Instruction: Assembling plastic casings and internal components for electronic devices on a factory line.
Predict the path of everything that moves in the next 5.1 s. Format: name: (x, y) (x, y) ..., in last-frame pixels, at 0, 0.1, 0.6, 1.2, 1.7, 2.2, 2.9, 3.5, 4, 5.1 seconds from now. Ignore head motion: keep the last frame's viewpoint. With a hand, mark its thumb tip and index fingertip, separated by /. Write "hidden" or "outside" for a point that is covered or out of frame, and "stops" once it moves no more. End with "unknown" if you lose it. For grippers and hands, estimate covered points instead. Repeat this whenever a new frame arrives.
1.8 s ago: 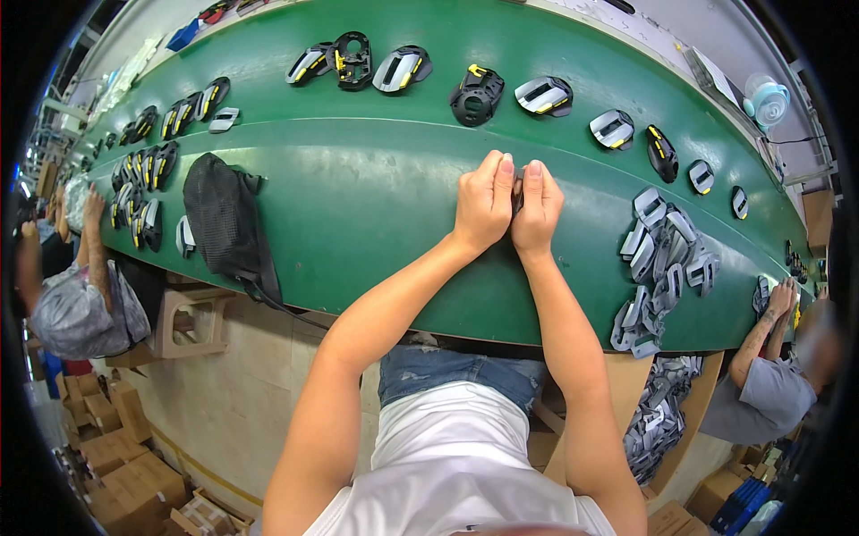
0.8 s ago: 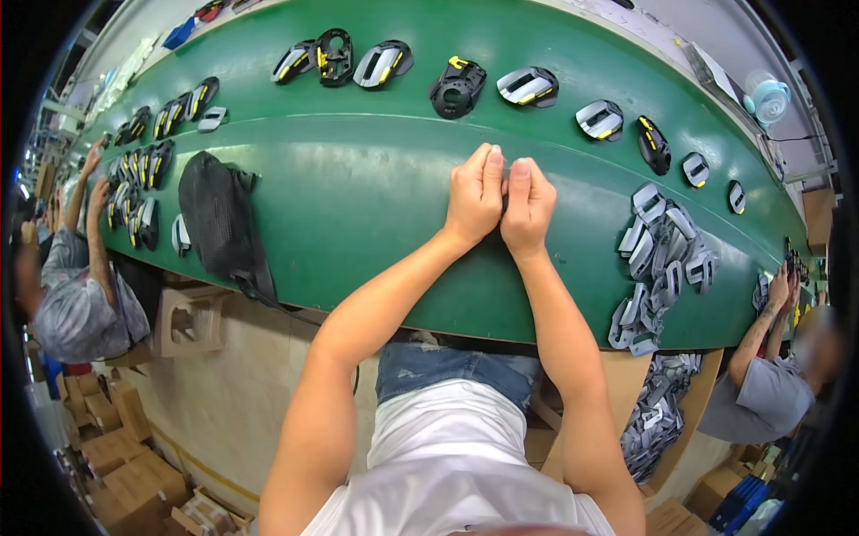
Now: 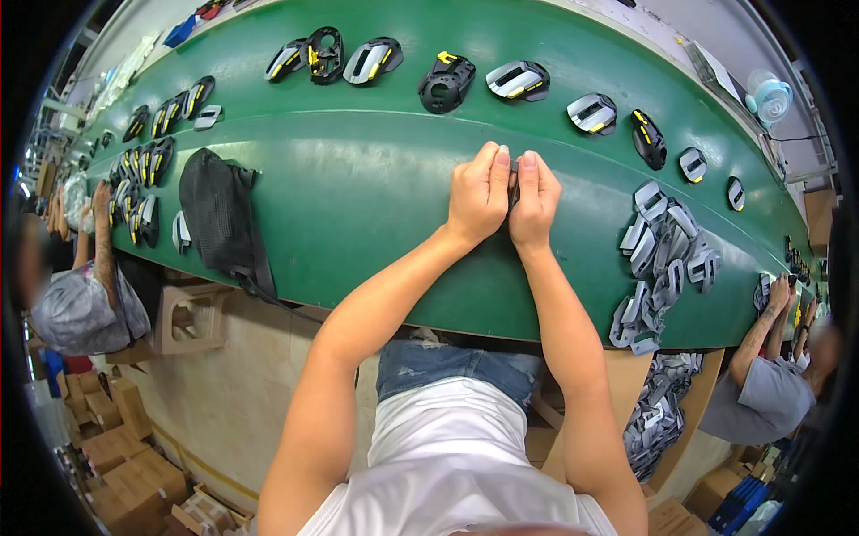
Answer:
grey plastic mouse button cover: (514, 185) (513, 184) (520, 186) (499, 186) (515, 144) (483, 141) (529, 135) (472, 146) (467, 133) (490, 137)
black mouse shell with yellow buttons: (447, 83) (447, 83) (447, 83) (447, 83) (435, 69) (345, 54) (359, 162) (395, 188) (392, 162) (422, 189)
left hand: (506, 152)/(501, 174) (509, 153)/(503, 173) (513, 155)/(510, 171) (496, 139)/(492, 140) (466, 86)/(406, 57) (439, 68)/(387, 59) (438, 116)/(440, 126) (461, 139)/(458, 150) (458, 134)/(445, 135) (451, 129)/(461, 154)
right hand: (531, 155)/(520, 182) (530, 156)/(519, 183) (541, 158)/(526, 185) (524, 151)/(511, 175) (515, 154)/(532, 136) (481, 147)/(504, 126) (557, 120)/(556, 108) (486, 138)/(490, 123) (470, 143)/(491, 119) (514, 136)/(520, 120)

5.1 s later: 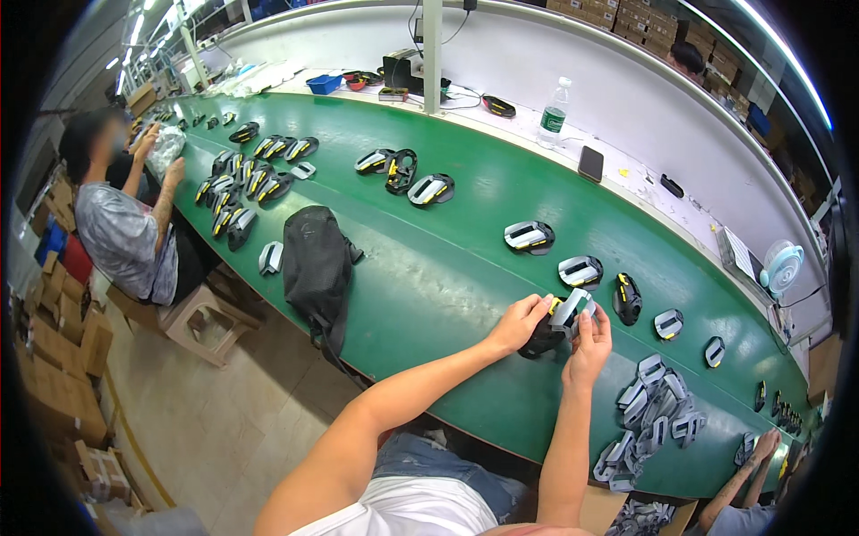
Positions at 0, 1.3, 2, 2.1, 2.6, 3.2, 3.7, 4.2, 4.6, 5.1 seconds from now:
black mouse shell with yellow buttons: (546, 331) (554, 334) (560, 328) (561, 327) (567, 326) (569, 314) (568, 319) (569, 323) (567, 325) (532, 252)
left hand: (551, 296)/(547, 315) (559, 308)/(555, 313) (555, 297)/(559, 306) (565, 309)/(562, 307) (566, 311)/(561, 310) (545, 276)/(560, 281) (549, 287)/(551, 307) (546, 284)/(545, 309) (552, 286)/(546, 309) (490, 239)/(503, 238)
right hand: (588, 313)/(593, 302) (592, 314)/(590, 307) (577, 313)/(580, 305) (580, 314)/(588, 302) (569, 321)/(569, 309) (556, 341)/(553, 325) (560, 325)/(558, 320) (563, 325)/(558, 323) (560, 328)/(559, 323) (563, 321)/(560, 310)

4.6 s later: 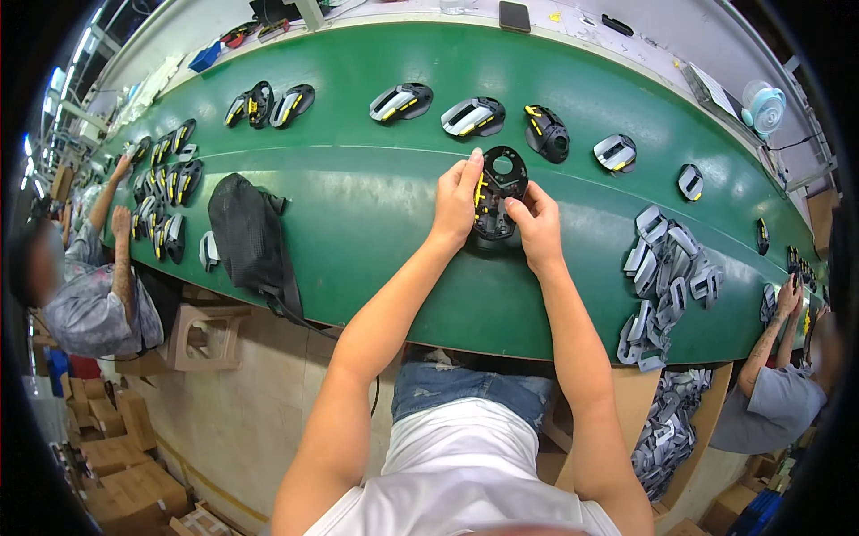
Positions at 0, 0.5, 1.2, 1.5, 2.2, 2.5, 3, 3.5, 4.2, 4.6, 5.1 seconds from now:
black mouse shell with yellow buttons: (498, 193) (423, 120) (388, 115) stops
grey plastic mouse button cover: hidden hidden (651, 224) (651, 224) (640, 224) (639, 224) (528, 197) (522, 187) (517, 185) (521, 214) (546, 221)
left hand: (479, 152)/(483, 181) (386, 127)/(408, 120) (469, 155)/(449, 117) (464, 156)/(457, 134) (488, 169)/(486, 160) (494, 173)/(492, 163) (526, 178)/(535, 172) (523, 184)/(519, 169) (508, 168)/(513, 176) (522, 182)/(517, 197) (532, 185)/(521, 206)
right hand: (509, 198)/(508, 192) (510, 189)/(505, 176) (498, 199)/(492, 190) (555, 206)/(560, 191) (629, 232)/(644, 207) (630, 238)/(644, 206) (528, 216)/(547, 167) (548, 184)/(552, 176) (523, 189)/(517, 206) (531, 190)/(528, 200) (541, 198)/(540, 210)

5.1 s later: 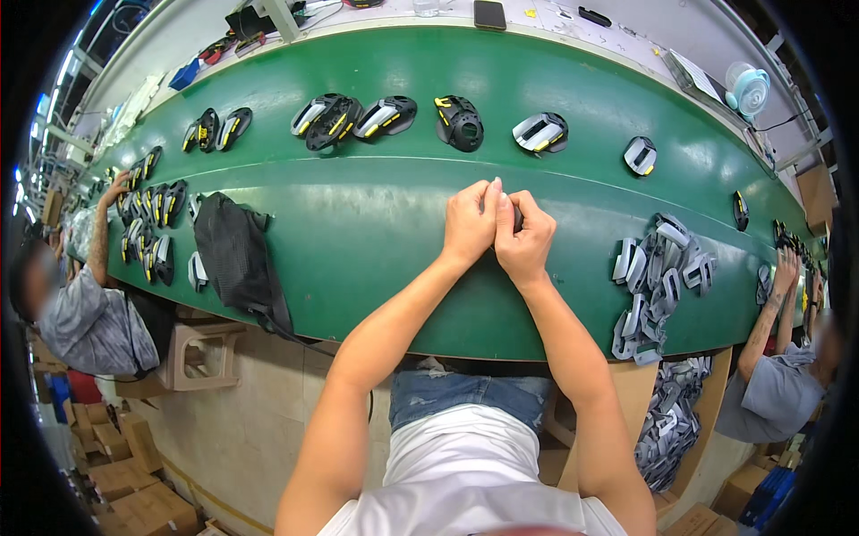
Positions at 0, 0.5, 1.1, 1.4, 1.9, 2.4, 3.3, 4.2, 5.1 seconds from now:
black mouse shell with yellow buttons: (333, 123) (333, 123) (333, 123) (333, 123) (333, 123) (333, 123) (311, 123) (296, 120) (276, 153)
grey plastic mouse button cover: (513, 217) (508, 225) (515, 225) (518, 225) (522, 218) (518, 219) (492, 200) (496, 202) (537, 183)
black mouse shell with yellow buttons: (459, 123) (459, 123) (459, 123) (459, 123) (459, 123) (459, 123) (459, 123) (459, 123) (478, 177)
left hand: (499, 181)/(489, 204) (501, 182)/(500, 202) (512, 188)/(506, 205) (515, 189)/(512, 205) (523, 193)/(517, 204) (511, 181)/(509, 192) (331, 123)/(317, 115) (319, 106)/(301, 105) (469, 128)/(500, 125)
right hand: (508, 193)/(508, 206) (527, 192)/(518, 212) (525, 200)/(522, 216) (536, 196)/(527, 217) (539, 196)/(530, 219) (531, 190)/(523, 206) (502, 192)/(506, 177) (505, 195)/(507, 181) (556, 172)/(552, 159)

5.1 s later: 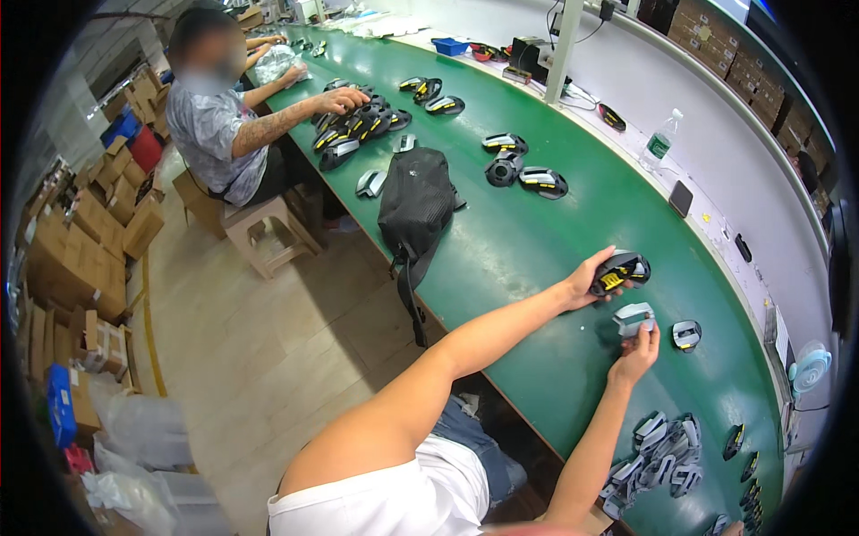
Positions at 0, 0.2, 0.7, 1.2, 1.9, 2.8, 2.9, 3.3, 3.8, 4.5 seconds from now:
black mouse shell with yellow buttons: (620, 273) (626, 289) (625, 293) (635, 305) (643, 304) (644, 294) (637, 277) (634, 286) (632, 282) (606, 246)
left hand: (619, 251)/(636, 265) (632, 282)/(641, 274) (620, 283)/(621, 285) (625, 294)/(626, 296) (628, 309)/(626, 303) (621, 283)/(615, 298) (612, 268)/(606, 286) (607, 257)/(602, 273) (608, 261)/(600, 275) (603, 244)/(588, 274)
right hand: (648, 324)/(650, 314) (657, 327)/(659, 315) (652, 323)/(655, 312) (641, 317)/(645, 312) (630, 321)/(630, 310) (628, 339)/(641, 311) (628, 351)/(655, 317) (622, 521)/(591, 535) (565, 500)/(524, 512) (619, 286)/(607, 289)

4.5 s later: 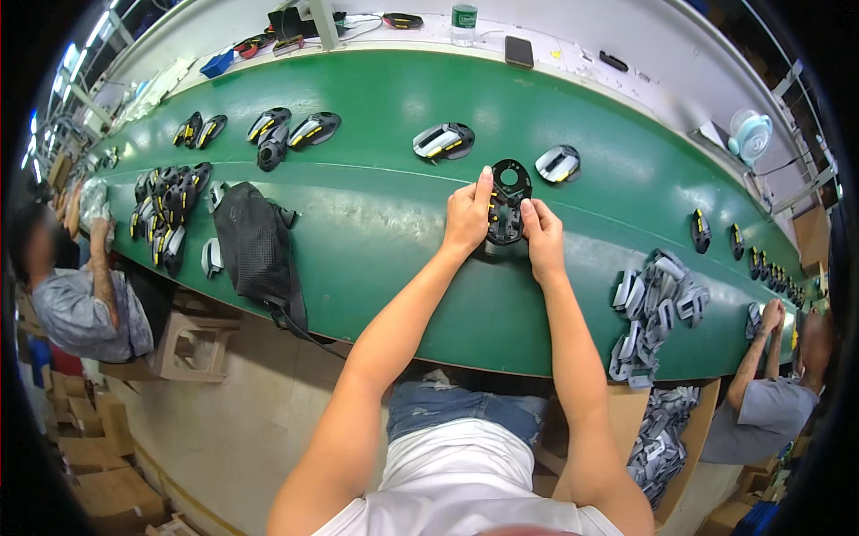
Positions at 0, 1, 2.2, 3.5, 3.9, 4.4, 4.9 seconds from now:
grey plastic mouse button cover: hidden hidden hidden hidden hidden (534, 191) (524, 216)
black mouse shell with yellow buttons: (506, 202) (512, 211) (503, 200) (514, 185) (513, 186) (520, 192) (511, 217)
left hand: (491, 170)/(491, 205) (497, 177)/(502, 201) (475, 167)/(498, 186) (485, 188)/(483, 167) (498, 215)/(505, 197) (516, 213)/(509, 198) (512, 197)/(510, 192)
right hand: (531, 200)/(519, 207) (530, 211)/(522, 211) (532, 220)/(524, 205) (527, 225)/(516, 214) (526, 227)/(530, 209) (532, 226)/(543, 202) (535, 222)/(547, 183)

